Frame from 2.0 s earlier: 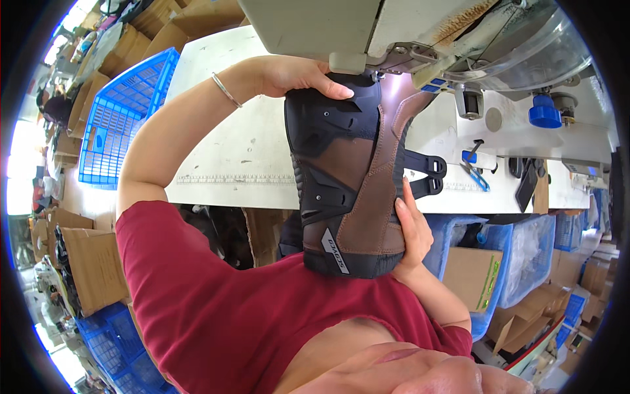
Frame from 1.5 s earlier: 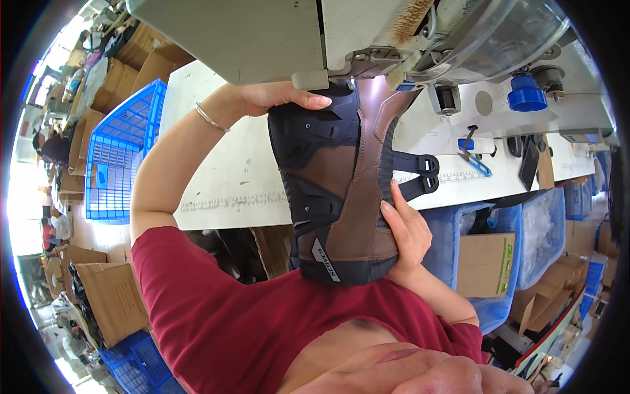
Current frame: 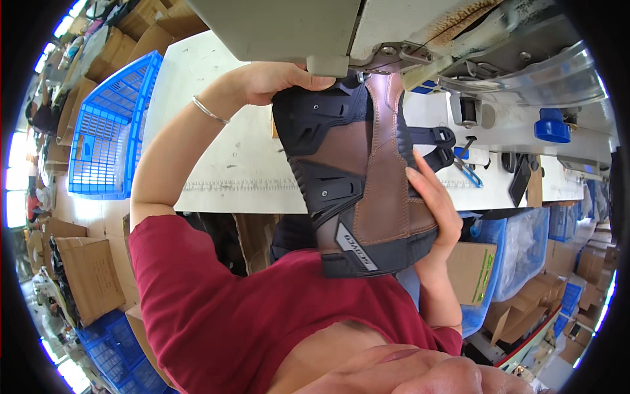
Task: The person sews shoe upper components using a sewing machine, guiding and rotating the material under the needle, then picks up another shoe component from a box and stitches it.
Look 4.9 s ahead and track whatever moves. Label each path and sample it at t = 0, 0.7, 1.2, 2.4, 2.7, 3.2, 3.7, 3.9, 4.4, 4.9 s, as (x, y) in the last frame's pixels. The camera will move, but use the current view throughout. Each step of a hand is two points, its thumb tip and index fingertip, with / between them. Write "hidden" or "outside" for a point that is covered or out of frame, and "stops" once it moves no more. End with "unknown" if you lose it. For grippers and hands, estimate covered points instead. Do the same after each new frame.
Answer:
brown and black boot upper: (356, 172) (377, 166) (382, 160) (390, 146) (392, 139) (395, 135) (395, 120) (396, 117) (397, 119) (391, 111)
left hand: (333, 84)/(338, 78) (335, 78)/(344, 78) (334, 75)/(343, 73) (321, 59)/(330, 61) (323, 55)/(333, 63) (323, 71)/(338, 67) (321, 74)/(337, 71) (319, 74)/(332, 70) (318, 73)/(333, 70) (321, 84)/(333, 79)
right hand: (403, 202)/(412, 171) (429, 180)/(434, 148) (430, 174)/(434, 143) (446, 144)/(449, 110) (459, 130)/(453, 93) (402, 207)/(429, 175) (462, 163)/(480, 129) (470, 155)/(484, 121) (460, 157)/(477, 136) (486, 122)/(488, 99)

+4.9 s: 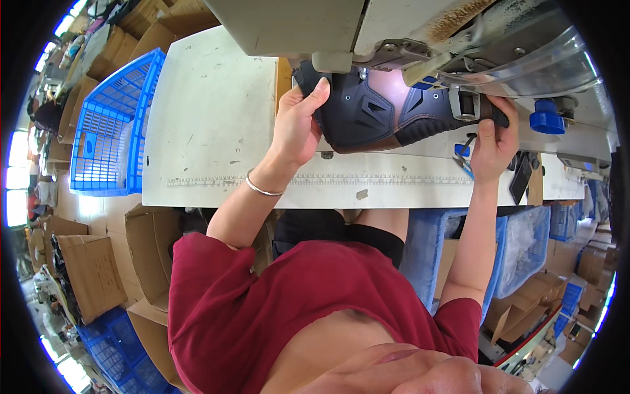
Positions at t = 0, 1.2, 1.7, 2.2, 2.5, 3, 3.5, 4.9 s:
brown and black boot upper: (392, 108) (345, 113) (344, 110) (346, 112) (330, 104) (327, 106) (327, 104) (354, 106)
left hand: (323, 82)/(335, 77) (294, 102)/(326, 85) (302, 89)/(336, 75) (297, 89)/(332, 75) (312, 130)/(337, 103) (334, 126)/(346, 106) (336, 120)/(350, 101) (337, 171)/(350, 133)
right hand: (485, 119)/(488, 97) (423, 41)/(428, 29) (342, 123)/(334, 135) (343, 127)/(339, 138) (408, 113)/(402, 120) (411, 105)/(403, 111) (414, 103)/(405, 102) (406, 134)/(403, 140)

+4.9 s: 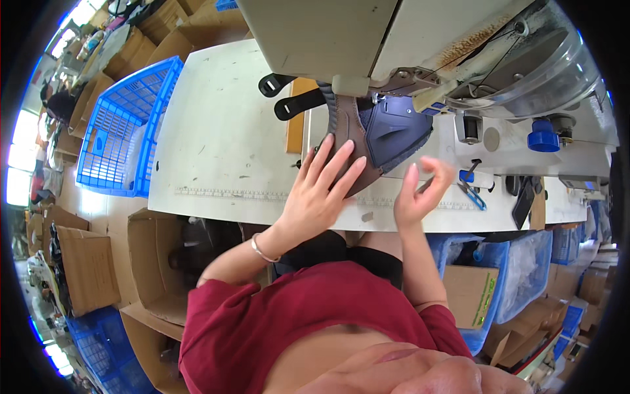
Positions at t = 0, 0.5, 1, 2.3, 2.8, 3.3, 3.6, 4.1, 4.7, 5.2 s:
brown and black boot upper: (366, 128) (364, 130) (365, 126) (369, 114) (375, 112) (378, 110) (378, 106) (376, 101) (285, 101) (291, 148)
left hand: (346, 191)/(361, 155) (346, 188)/(368, 169) (344, 179)/(371, 162) (336, 154)/(372, 132) (331, 140)/(363, 125) (320, 125)/(356, 112) (324, 113)/(355, 106) (324, 111)/(346, 103) (292, 175)/(304, 149) (265, 191)/(285, 148)
right hand: (415, 158)/(411, 163) (423, 140)/(411, 114) (428, 131)/(408, 105) (420, 123)/(423, 108) (421, 127)/(423, 123) (422, 126)/(421, 121) (420, 117)/(427, 111) (409, 159)/(408, 133) (327, 101)/(311, 97) (351, 145)/(337, 138)

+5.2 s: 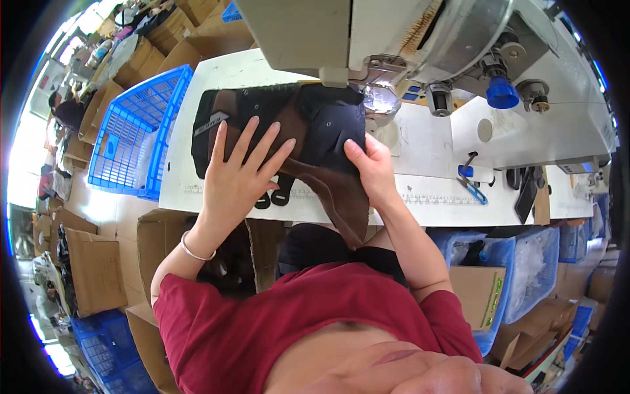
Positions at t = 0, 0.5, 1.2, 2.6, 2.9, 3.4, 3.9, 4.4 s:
brown and black boot upper: (295, 143) (300, 141) (303, 139) (324, 121) (328, 117) (333, 112) (249, 161) (291, 220)
left hand: (272, 184)/(290, 142) (280, 163)/(309, 138) (284, 165)/(306, 137) (275, 112)/(305, 75) (280, 107)/(285, 74) (278, 111)/(308, 74) (221, 202)/(229, 177) (297, 183)/(297, 190)
right hand: (349, 140)/(337, 134) (363, 147)/(352, 138) (366, 156)/(355, 149) (361, 134)/(349, 136) (371, 116)/(358, 122) (367, 176)/(362, 154) (290, 190)/(302, 173) (298, 222)/(305, 202)

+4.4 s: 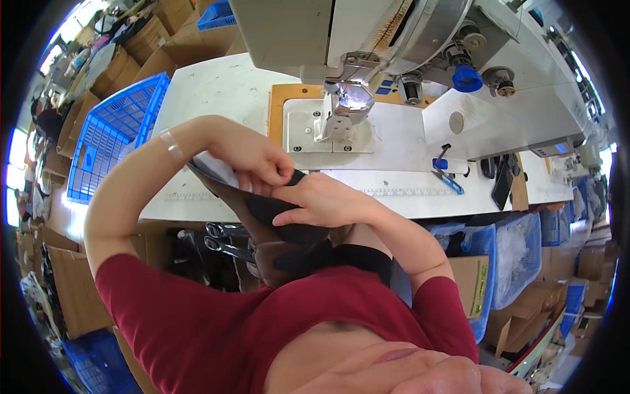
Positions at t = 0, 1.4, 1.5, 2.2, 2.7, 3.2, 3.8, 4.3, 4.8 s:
brown and black boot upper: (271, 222) (273, 150) (274, 149) (272, 141) (270, 119) (282, 102) (253, 104) (119, 366) hidden
left hand: (275, 184)/(274, 192) (266, 184)/(283, 162) (267, 183)/(284, 159) (272, 181)/(288, 163) (272, 147)/(285, 125) (271, 119)/(285, 93) (214, 120)/(237, 97) (113, 359)/(108, 360) (214, 277)/(198, 272)
right hand: (278, 223)/(284, 203) (335, 122)/(327, 122) (336, 139)/(328, 136) (337, 159)/(332, 159) (338, 141)/(340, 143) (363, 156)/(359, 143) (476, 304)/(434, 329) (380, 314)/(344, 337) (220, 205)/(217, 199)

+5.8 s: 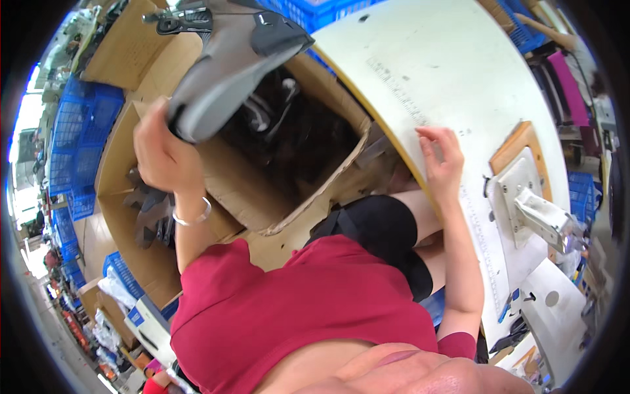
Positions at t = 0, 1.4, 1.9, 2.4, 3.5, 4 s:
brown and black boot upper: (234, 61) (487, 276) (498, 270) (523, 298) (549, 245) (552, 250)
left hand: (161, 116)/(160, 100) (488, 262)/(476, 242) (505, 247)/(492, 238) (529, 272)/(520, 270) (543, 199)/(538, 193) (555, 206)/(547, 206)
right hand: (424, 139)/(422, 131) (520, 259)/(521, 260) (534, 393)/(535, 393) (524, 390)/(529, 387) (555, 291)/(572, 298) (552, 294)/(571, 301)

